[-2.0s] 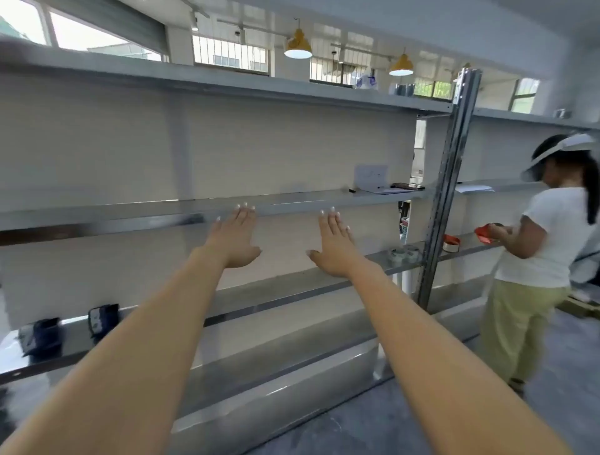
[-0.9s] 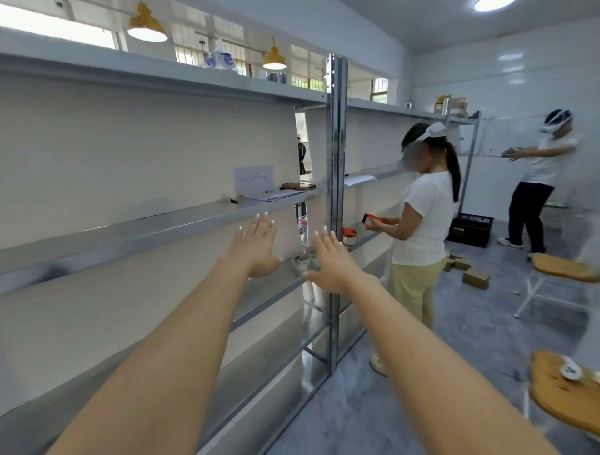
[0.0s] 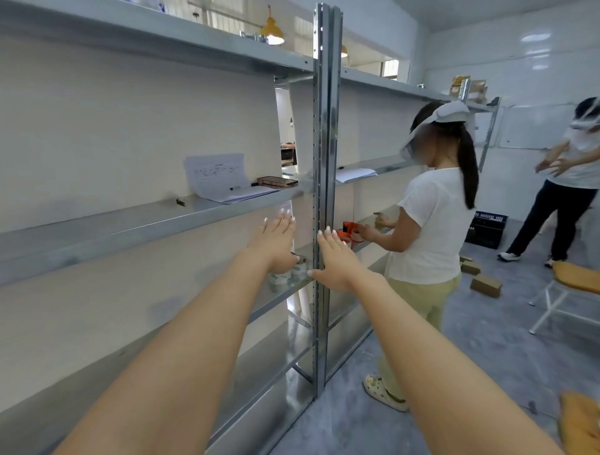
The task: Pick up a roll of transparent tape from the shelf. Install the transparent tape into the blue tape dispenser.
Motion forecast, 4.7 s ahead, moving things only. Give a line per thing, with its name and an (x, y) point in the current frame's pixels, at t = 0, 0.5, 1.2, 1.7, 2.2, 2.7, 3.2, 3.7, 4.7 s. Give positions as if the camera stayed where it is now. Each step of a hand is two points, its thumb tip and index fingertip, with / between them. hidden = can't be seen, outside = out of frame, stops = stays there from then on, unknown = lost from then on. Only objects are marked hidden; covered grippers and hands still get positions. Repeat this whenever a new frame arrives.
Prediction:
roll of transparent tape: (279, 279) (279, 279) (279, 279) (279, 279) (279, 279) (277, 274) (274, 277) (255, 261) (159, 325)
left hand: (297, 254)/(293, 213) (299, 238)/(297, 211) (310, 233)/(300, 216) (294, 231)/(281, 220) (286, 244)/(270, 239) (284, 270)/(271, 265) (289, 274)/(274, 267) (275, 260)/(259, 252) (209, 320)/(171, 305)
right hand: (308, 269)/(321, 227) (305, 244)/(314, 214) (331, 238)/(330, 215) (309, 233)/(303, 219) (302, 251)/(292, 238) (289, 272)/(276, 255) (286, 276)/(273, 259) (272, 262)/(255, 243) (210, 319)/(151, 296)

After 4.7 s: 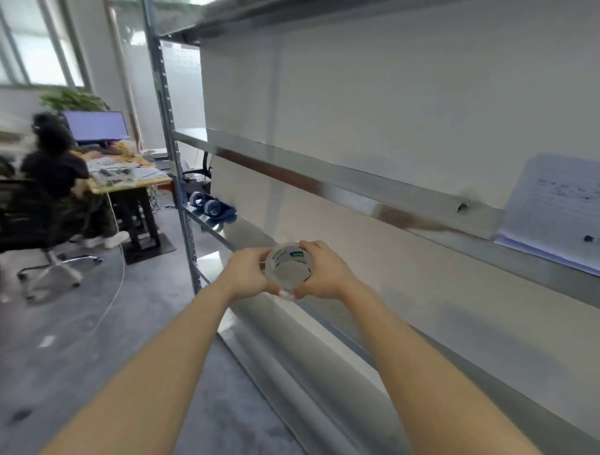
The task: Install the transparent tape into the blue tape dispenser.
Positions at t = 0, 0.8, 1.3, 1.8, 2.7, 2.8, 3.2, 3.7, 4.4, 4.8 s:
roll of transparent tape: (289, 267) (152, 229) (130, 212) (119, 187) (132, 165) (130, 163) (146, 162) (176, 164) (207, 188) (217, 204)
left hand: (284, 296)/(289, 258) (150, 250)/(151, 224) (129, 230)/(129, 210) (115, 206)/(116, 182) (132, 180)/(137, 162) (129, 178)/(137, 161) (148, 177)/(158, 163) (180, 178)/(189, 169) (208, 200)/(216, 198) (217, 215)/(231, 212)
right hand: (286, 296)/(300, 244) (146, 253)/(161, 207) (131, 230)/(142, 191) (114, 205)/(136, 181) (128, 176)/(142, 167) (128, 176)/(141, 165) (146, 175)/(162, 165) (179, 178)/(194, 171) (208, 203)/(223, 199) (215, 216)/(231, 213)

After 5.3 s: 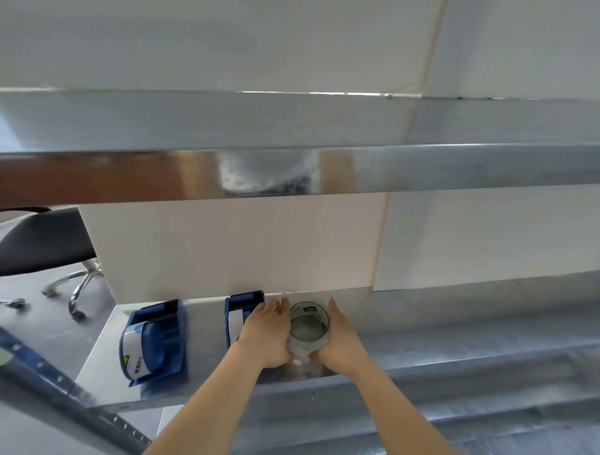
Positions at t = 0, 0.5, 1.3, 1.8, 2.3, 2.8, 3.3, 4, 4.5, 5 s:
roll of transparent tape: (307, 328) (303, 324) (303, 324) (303, 324) (303, 324) (303, 324) (284, 320) (250, 323) (247, 318) (242, 330)
blue tape dispenser: (242, 313) (242, 313) (240, 333) (252, 323) (252, 329) (244, 330) (238, 332) (261, 332) (261, 326) (258, 328)
empty tape core: (235, 324) (235, 324) (242, 331) (323, 292) (353, 321) (339, 320) stops
left hand: (307, 355)/(286, 290) (226, 299)/(221, 296) (222, 310)/(229, 313) (240, 300)/(245, 306) (234, 296)/(243, 299) (229, 300)/(241, 304) (217, 303)/(229, 306) (232, 307)/(253, 309) (255, 315)/(261, 301) (257, 324)/(261, 310)
right hand: (299, 348)/(333, 295) (244, 326)/(266, 272) (239, 355)/(245, 303) (306, 316)/(322, 275) (341, 336)/(361, 299) (295, 306)/(305, 277) (275, 312)/(307, 280) (257, 327)/(269, 296) (261, 308)/(267, 291) (259, 335)/(259, 305)

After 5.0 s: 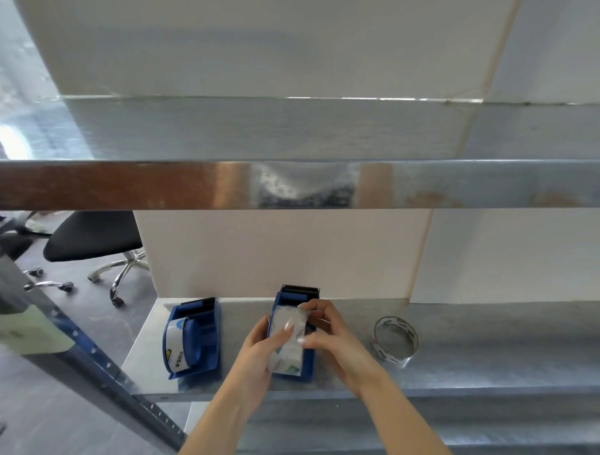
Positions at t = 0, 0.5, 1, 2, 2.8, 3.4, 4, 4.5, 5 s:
roll of transparent tape: (288, 340) (293, 354) (300, 356) (304, 347) (309, 348) (309, 352) (307, 355) (315, 355) (315, 358)
blue tape dispenser: (293, 334) (295, 342) (300, 342) (310, 337) (314, 339) (313, 339) (311, 341) (317, 340) (320, 342)
left hand: (295, 331)/(298, 316) (304, 343)/(303, 328) (315, 348)/(311, 324) (320, 344)/(308, 333) (315, 338)/(312, 338) (315, 350)/(309, 342) (313, 359)/(310, 347) (323, 358)/(315, 344) (324, 365)/(319, 347)
right hand: (297, 342)/(296, 312) (296, 307)/(302, 311) (294, 317)/(303, 315) (329, 279)/(334, 279) (346, 256)/(348, 263) (374, 313)/(366, 311) (346, 290)/(355, 304) (336, 316)/(362, 312) (340, 318)/(355, 313)

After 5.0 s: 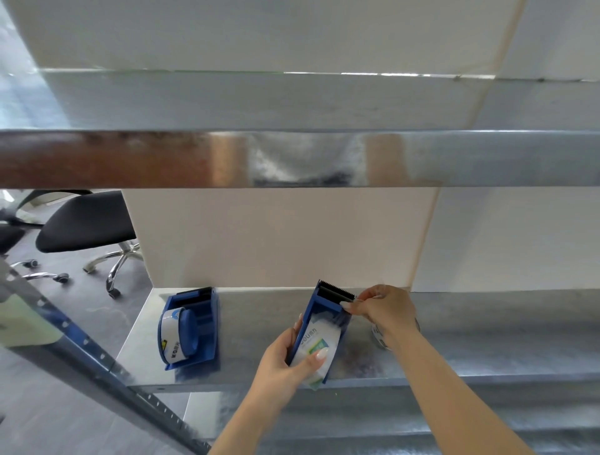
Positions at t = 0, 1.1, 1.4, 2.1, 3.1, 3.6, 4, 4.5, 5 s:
roll of transparent tape: (316, 348) (309, 348) (309, 349) (309, 355) (295, 323) (296, 331) (297, 327) (278, 324) (284, 334)
blue tape dispenser: (321, 332) (318, 332) (321, 330) (319, 332) (310, 297) (309, 308) (310, 307) (287, 309) (286, 334)
left hand: (324, 355)/(319, 337) (319, 351)/(317, 339) (318, 354)/(316, 341) (313, 372)/(314, 351) (291, 346)/(300, 311) (290, 337)/(300, 314) (283, 329)/(297, 305) (268, 312)/(280, 304) (292, 317)/(284, 321)
right hand: (341, 307)/(356, 302) (338, 289)/(342, 276) (349, 257)/(349, 265) (370, 240)/(374, 253) (322, 296)/(313, 300) (327, 293)/(313, 295) (331, 296)/(310, 301) (322, 319)/(303, 319) (304, 357)/(297, 357)

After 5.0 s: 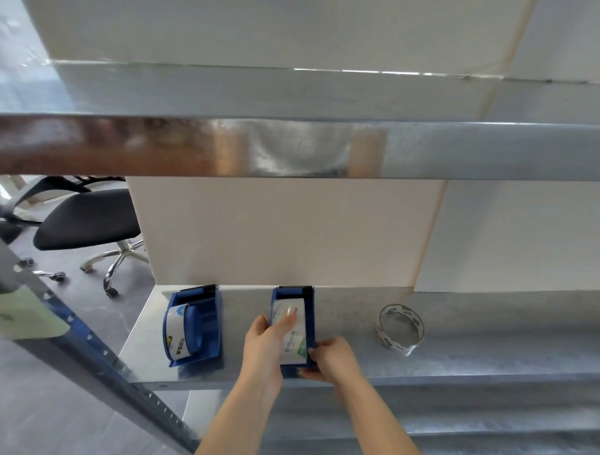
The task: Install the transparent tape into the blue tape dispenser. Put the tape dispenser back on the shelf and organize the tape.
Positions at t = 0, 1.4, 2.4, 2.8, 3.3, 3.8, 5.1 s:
blue tape dispenser: (293, 330) (326, 326) (326, 326) (326, 326) (326, 326) hidden hidden
empty tape core: (400, 328) (403, 328) (413, 325) (478, 326) outside outside outside
left hand: (299, 314)/(290, 318) (361, 331)/(354, 290) (408, 339)/(403, 318) (476, 355)/(462, 314) outside outside outside
right hand: (309, 356)/(302, 355) (411, 328)/(414, 328) (437, 335)/(423, 335) (503, 342)/(484, 331) outside outside outside

